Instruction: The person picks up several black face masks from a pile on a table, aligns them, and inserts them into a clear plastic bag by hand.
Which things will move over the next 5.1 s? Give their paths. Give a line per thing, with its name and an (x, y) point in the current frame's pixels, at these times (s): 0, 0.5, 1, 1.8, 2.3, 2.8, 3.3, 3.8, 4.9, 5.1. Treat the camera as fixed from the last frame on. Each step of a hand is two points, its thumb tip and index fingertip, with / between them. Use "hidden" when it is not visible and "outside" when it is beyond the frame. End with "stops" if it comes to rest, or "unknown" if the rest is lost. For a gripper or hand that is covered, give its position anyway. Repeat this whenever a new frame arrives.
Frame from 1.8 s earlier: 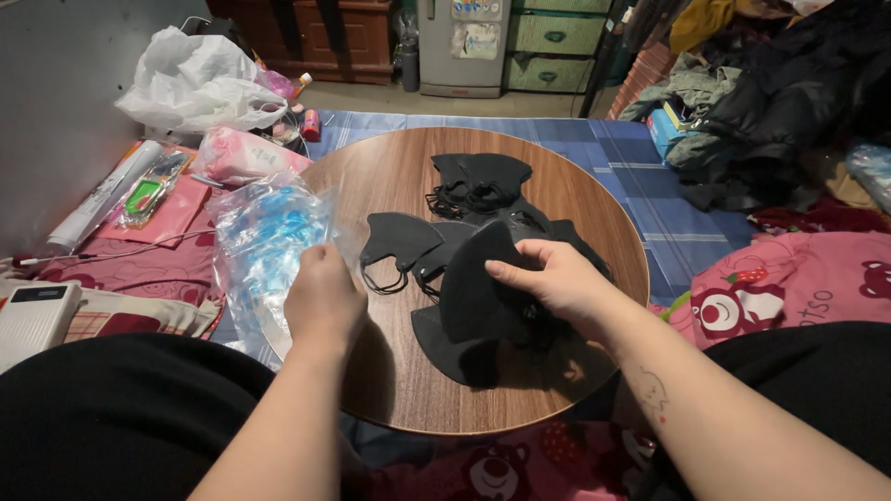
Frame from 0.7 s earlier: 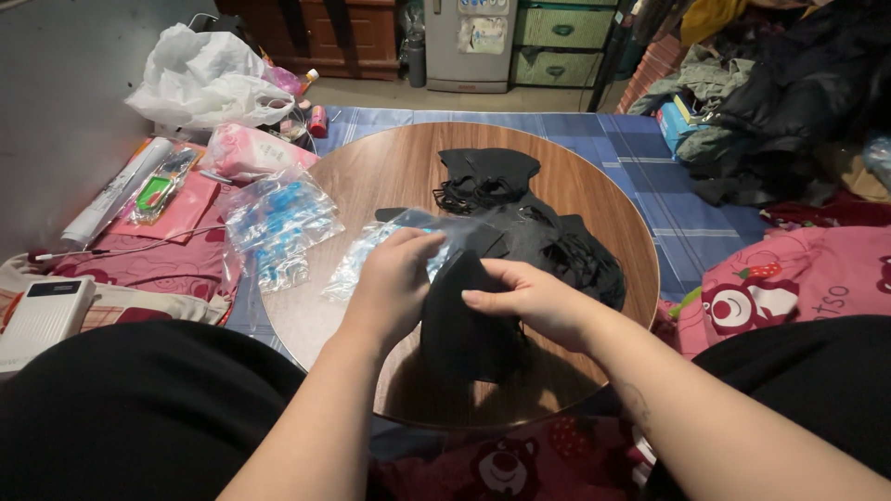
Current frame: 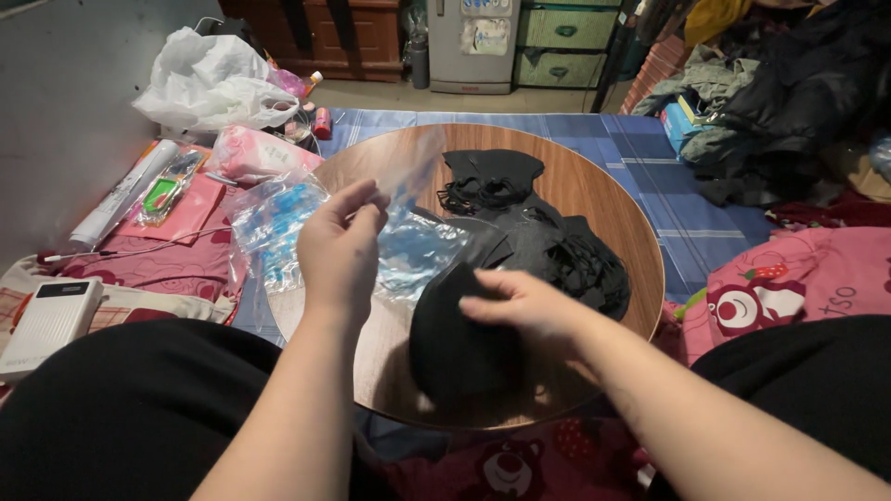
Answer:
stack of black face masks: (466, 331) (500, 264) (537, 244) (525, 257) (536, 269) (542, 264) (559, 235) (512, 295) (511, 308) (511, 313)
clear plastic bag with blue print: (418, 255) (426, 256) (464, 249) (458, 260) (458, 292) (461, 288) (394, 142) (475, 239) (484, 233) (484, 231)
clear plastic bag with blue print: (387, 192) (408, 188) (294, 174) (284, 270) stops
left hand: (375, 210)/(375, 184) (372, 187)/(366, 171) (369, 228)/(363, 188) (418, 223)/(402, 220) (450, 232)/(442, 248) (466, 230)/(452, 253) (372, 151)/(373, 167) (458, 241)/(455, 248) (450, 234)/(453, 238) (450, 238)/(452, 240)
right hand: (451, 307)/(445, 291) (515, 226)/(511, 235) (558, 197)/(547, 202) (543, 212)/(530, 208) (532, 233)/(516, 221) (542, 224)/(523, 210) (573, 182)/(558, 190) (508, 252)/(480, 232) (503, 266)/(475, 234) (504, 271)/(473, 240)

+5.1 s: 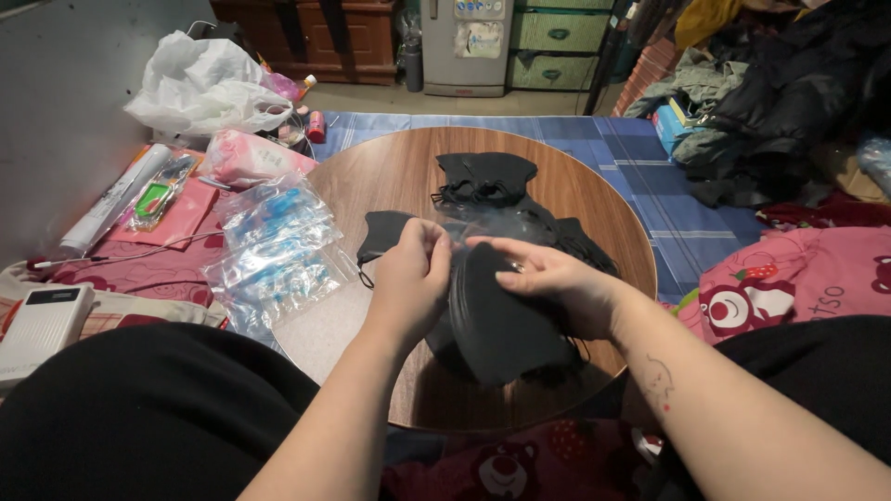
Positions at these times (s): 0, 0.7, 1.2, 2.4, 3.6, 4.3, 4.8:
stack of black face masks: (504, 315) (512, 286) (515, 277) (503, 247) (485, 270) stops
clear plastic bag with blue print: (476, 234) (457, 230) (454, 227) (465, 227) (491, 270) stops
left hand: (443, 241)/(445, 243) (464, 244)/(466, 250) (468, 248)/(469, 243) (516, 267)/(508, 269) (469, 253)/(456, 259) (495, 261)/(477, 260) (503, 267)/(481, 262)
right hand: (496, 273)/(466, 243) (502, 253)/(488, 276) (510, 240)/(496, 252) (515, 234)/(514, 231) (492, 273)/(495, 252) (488, 266)/(499, 254) (488, 278)/(496, 254)

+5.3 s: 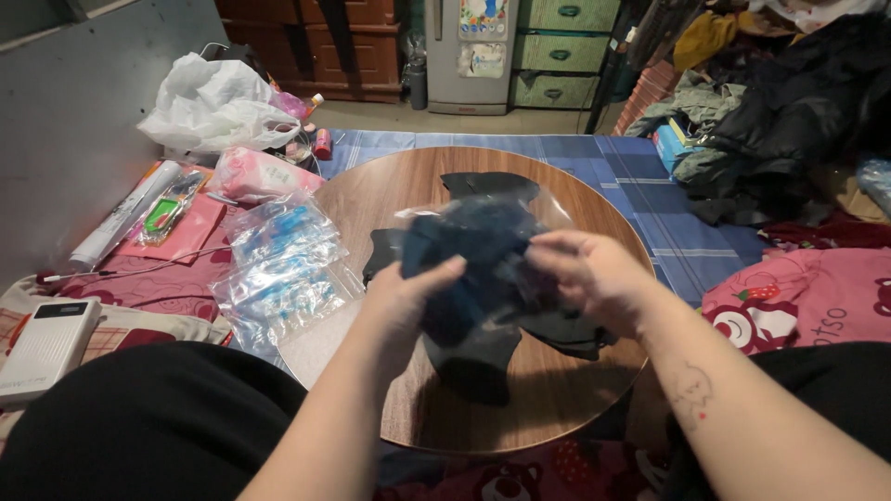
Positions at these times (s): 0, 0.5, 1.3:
stack of black face masks: (466, 264) (476, 250) (459, 247)
clear plastic bag with blue print: (476, 264) (473, 240) (458, 240)
left hand: (475, 254)/(457, 249) (471, 240)/(465, 244) (448, 239)/(458, 245)
right hand: (530, 257)/(528, 244) (475, 271)/(478, 264) (493, 257)/(484, 256)

